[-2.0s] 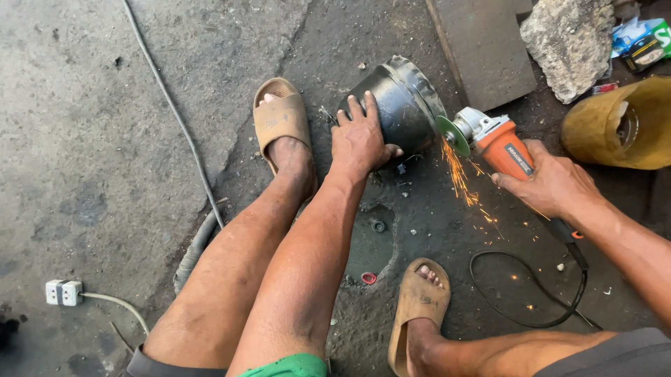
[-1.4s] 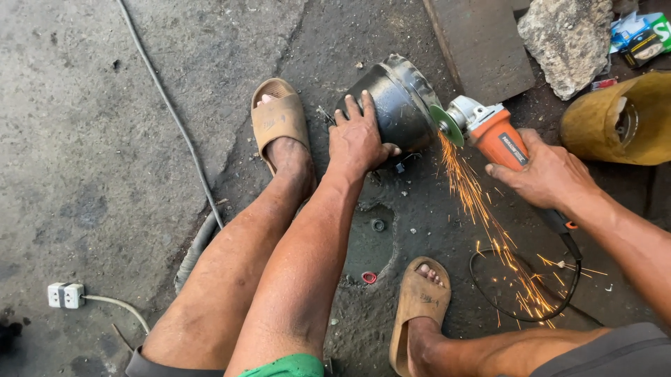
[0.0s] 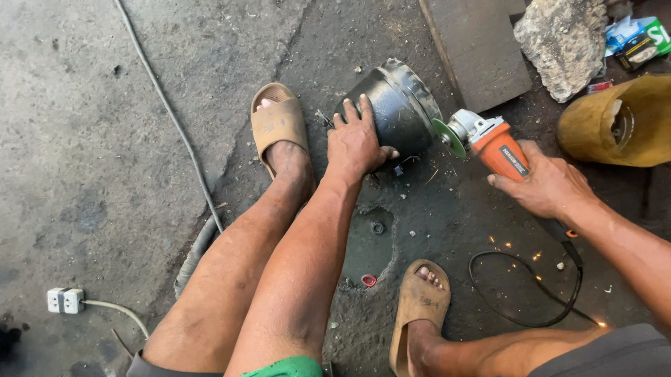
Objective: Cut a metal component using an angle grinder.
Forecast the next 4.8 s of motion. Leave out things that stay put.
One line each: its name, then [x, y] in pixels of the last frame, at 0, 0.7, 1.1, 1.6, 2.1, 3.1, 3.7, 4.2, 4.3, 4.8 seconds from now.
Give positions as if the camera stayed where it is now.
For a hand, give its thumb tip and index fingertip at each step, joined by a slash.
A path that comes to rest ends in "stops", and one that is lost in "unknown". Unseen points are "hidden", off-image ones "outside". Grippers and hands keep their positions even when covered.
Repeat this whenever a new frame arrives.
right hand: [491, 178]/[515, 159] [487, 177]/[508, 153] [483, 169]/[503, 145] [483, 176]/[509, 160] [485, 176]/[508, 150] [484, 179]/[509, 160] [484, 175]/[509, 144] [483, 174]/[506, 143] [481, 173]/[505, 145] [485, 179]/[508, 158]

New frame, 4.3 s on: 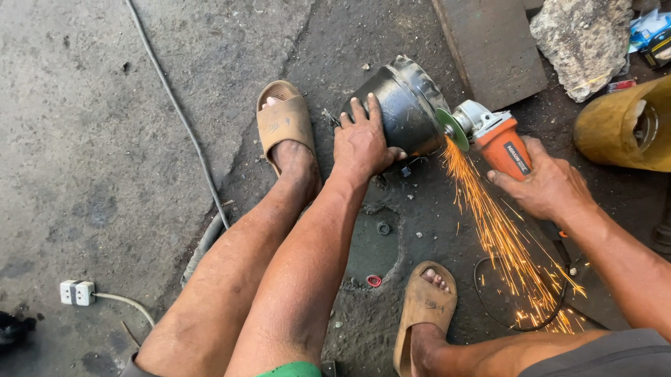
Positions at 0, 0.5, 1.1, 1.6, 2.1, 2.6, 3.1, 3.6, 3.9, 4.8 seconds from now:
orange angle grinder with green disc: [505, 150] [510, 157] [511, 162] [512, 165] [506, 154] [511, 174] [511, 171] [507, 157] [510, 162] [505, 158]
right hand: [491, 175]/[518, 146] [496, 181]/[521, 160] [497, 185]/[520, 163] [498, 187]/[524, 166] [494, 179]/[518, 146] [502, 197]/[527, 173] [498, 192]/[519, 167] [494, 179]/[520, 149] [495, 185]/[522, 161] [491, 181]/[519, 155]

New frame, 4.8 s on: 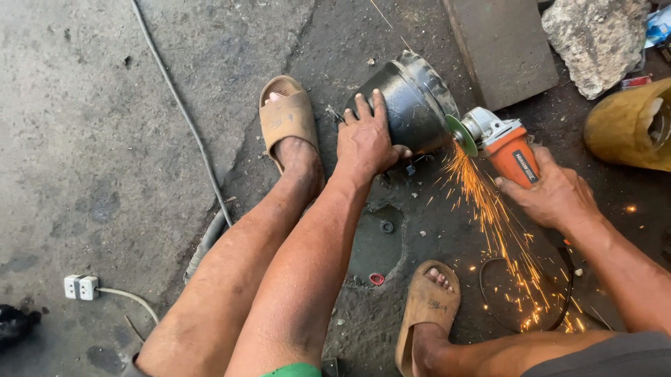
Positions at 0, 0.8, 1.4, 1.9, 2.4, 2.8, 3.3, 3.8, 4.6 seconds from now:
orange angle grinder with green disc: [513, 157] [514, 162] [513, 161] [513, 163] [516, 173] [511, 162] [512, 167] stops
right hand: [498, 180]/[526, 154] [499, 184]/[526, 163] [498, 183]/[525, 158] [500, 185]/[525, 161] [504, 194]/[527, 176] [498, 184]/[523, 158] [500, 189]/[529, 158] [500, 191]/[528, 162] [500, 187]/[524, 157]

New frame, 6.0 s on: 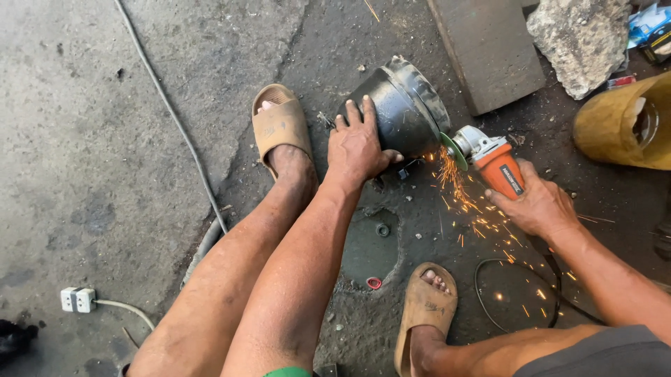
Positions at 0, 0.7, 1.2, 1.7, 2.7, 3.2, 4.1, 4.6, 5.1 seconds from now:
orange angle grinder with green disc: [500, 172] [544, 158] [546, 166] [553, 186] [537, 181] [536, 194] [535, 196] [522, 172] [526, 138]
black metal compressor housing: [396, 109] [397, 128] [397, 128] [394, 125] [359, 74] [357, 71] [348, 59] [356, 82] [359, 82]
left hand: [401, 158]/[365, 96] [549, 283]/[517, 220] [551, 299]/[523, 232] [389, 187]/[372, 193] [293, 63]/[294, 86] [285, 45]/[289, 70] [283, 10]/[280, 30] [294, 44]/[278, 61] [513, 281]/[480, 214]
right hand: [488, 193]/[515, 162] [533, 165]/[537, 168] [536, 175]/[573, 173] [542, 191]/[546, 191] [528, 189]/[532, 186] [527, 202]/[533, 195] [527, 205]/[530, 200] [507, 187]/[513, 180] [509, 150]/[508, 150]

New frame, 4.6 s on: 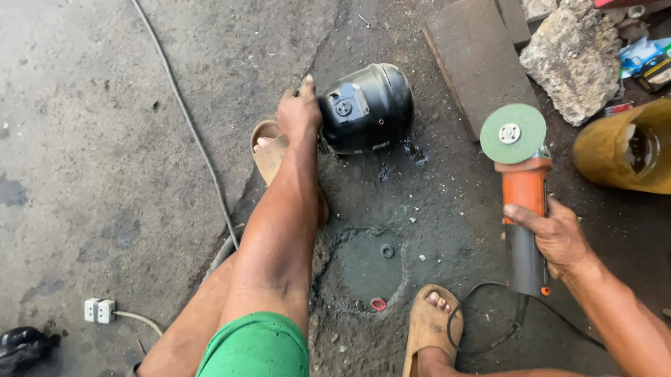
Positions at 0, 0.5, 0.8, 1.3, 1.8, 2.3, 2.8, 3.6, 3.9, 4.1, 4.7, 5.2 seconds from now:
orange angle grinder with green disc: [523, 195] [525, 162] [527, 173] [529, 169] [553, 147] [483, 149] [477, 137] [474, 132] [472, 132] [473, 124] [470, 114] [469, 110]
black metal compressor housing: [364, 109] [365, 110] [365, 110] [365, 110] [368, 109] [376, 104] stops
left hand: [307, 76]/[293, 90] [509, 301]/[481, 235] [495, 279]/[484, 275] [509, 276]/[505, 287] [309, 101]/[292, 100] [320, 106]/[308, 102] [315, 87]/[306, 95] [313, 88]/[304, 96] stops
right hand: [508, 209]/[516, 203] [507, 174]/[508, 174] [507, 182]/[516, 181] [506, 177]/[523, 176] [531, 171]/[553, 161] [468, 171]/[495, 166] [461, 155]/[492, 155] [459, 154]/[489, 151] [457, 153]/[489, 151] [457, 147]/[484, 144] [456, 138]/[484, 136] [454, 134]/[484, 130]

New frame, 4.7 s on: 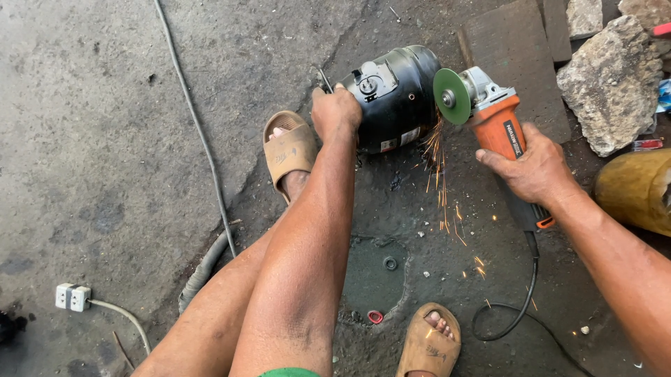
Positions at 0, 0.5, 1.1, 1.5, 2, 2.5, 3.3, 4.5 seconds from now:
orange angle grinder with green disc: [499, 131] [500, 126] [502, 135] [501, 134] [503, 140] [503, 139] [509, 155] [508, 148]
left hand: [335, 84]/[316, 89] [335, 86]/[316, 92] [336, 92]/[318, 95] [336, 98]/[323, 98] [339, 104]/[322, 102] stops
right hand: [481, 155]/[510, 155] [480, 151]/[511, 149] [481, 159]/[512, 157] [482, 159]/[512, 154] [484, 166]/[517, 161] [485, 165]/[516, 159] [491, 182]/[519, 171] [492, 175]/[519, 166]

